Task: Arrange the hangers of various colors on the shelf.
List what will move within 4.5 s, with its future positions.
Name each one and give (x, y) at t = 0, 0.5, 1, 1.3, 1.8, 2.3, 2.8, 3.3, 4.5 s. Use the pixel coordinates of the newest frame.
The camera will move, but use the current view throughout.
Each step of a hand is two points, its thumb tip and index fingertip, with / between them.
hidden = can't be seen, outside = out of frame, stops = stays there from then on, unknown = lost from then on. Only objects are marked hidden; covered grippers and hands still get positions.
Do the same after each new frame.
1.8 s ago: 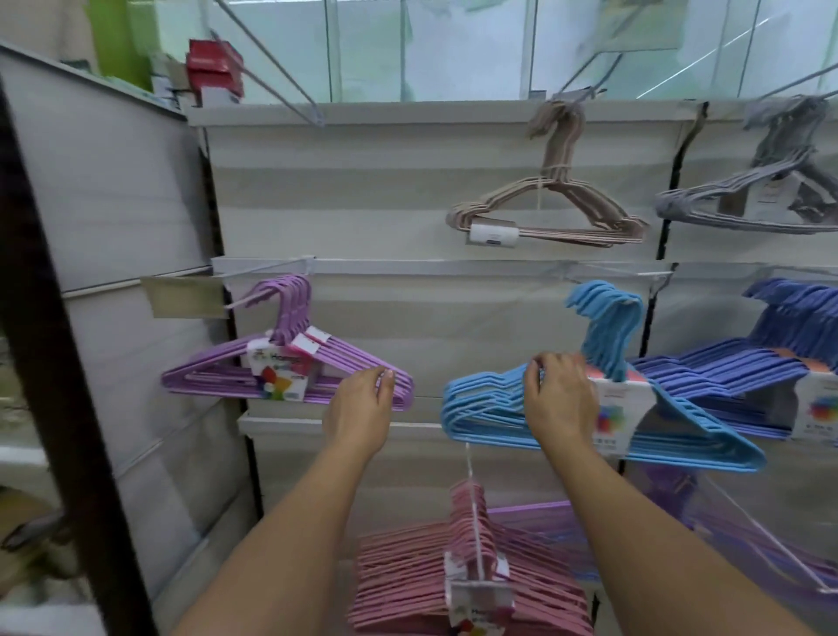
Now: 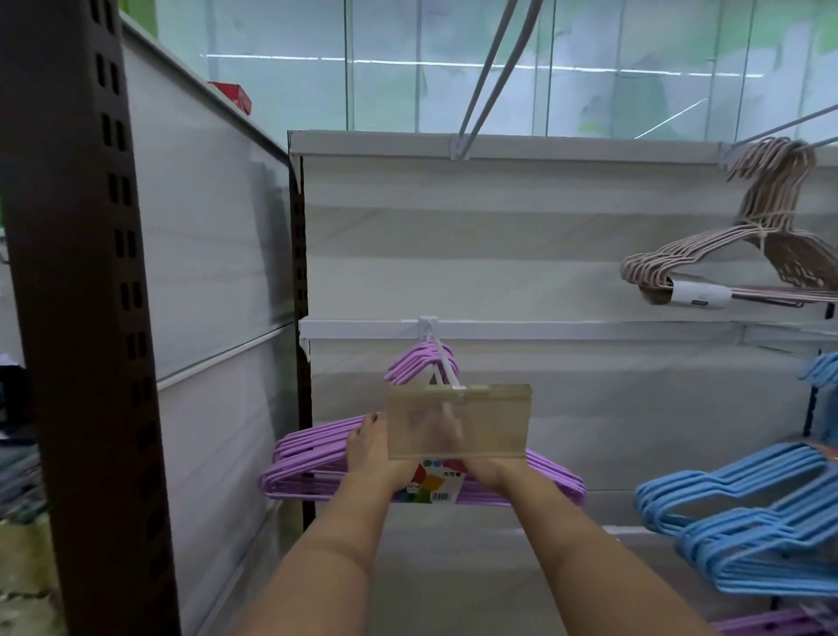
bunch of purple plastic hangers: (426, 462) (428, 464) (431, 466) (411, 454) (410, 444) stops
bunch of beige wire hangers: (759, 256) (759, 256) (759, 256) (759, 256) (759, 256) (759, 256) (759, 256) (738, 260) (670, 265)

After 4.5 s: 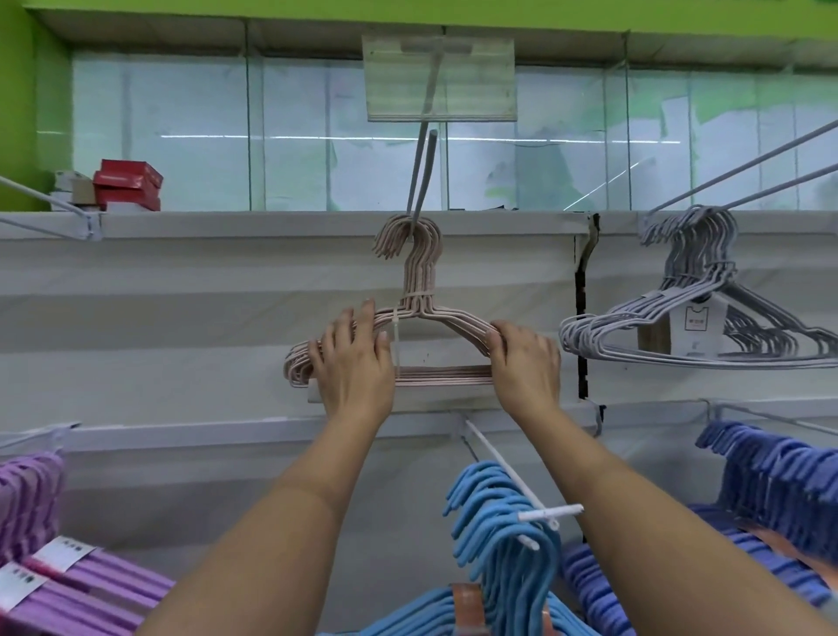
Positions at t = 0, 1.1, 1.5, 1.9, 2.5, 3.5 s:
bunch of grey wire hangers: (702, 321) (702, 321) (685, 322) (648, 324) (620, 323) (631, 327)
left hand: (376, 330)/(362, 296) (532, 346)/(494, 335) (679, 330)/(636, 316) (679, 310)/(650, 279) (665, 297)/(628, 306) (673, 331)/(649, 295)
right hand: (493, 329)/(493, 324) (837, 377)/(796, 357) outside outside/(826, 327) (771, 313)/(751, 326) (807, 334)/(798, 309)

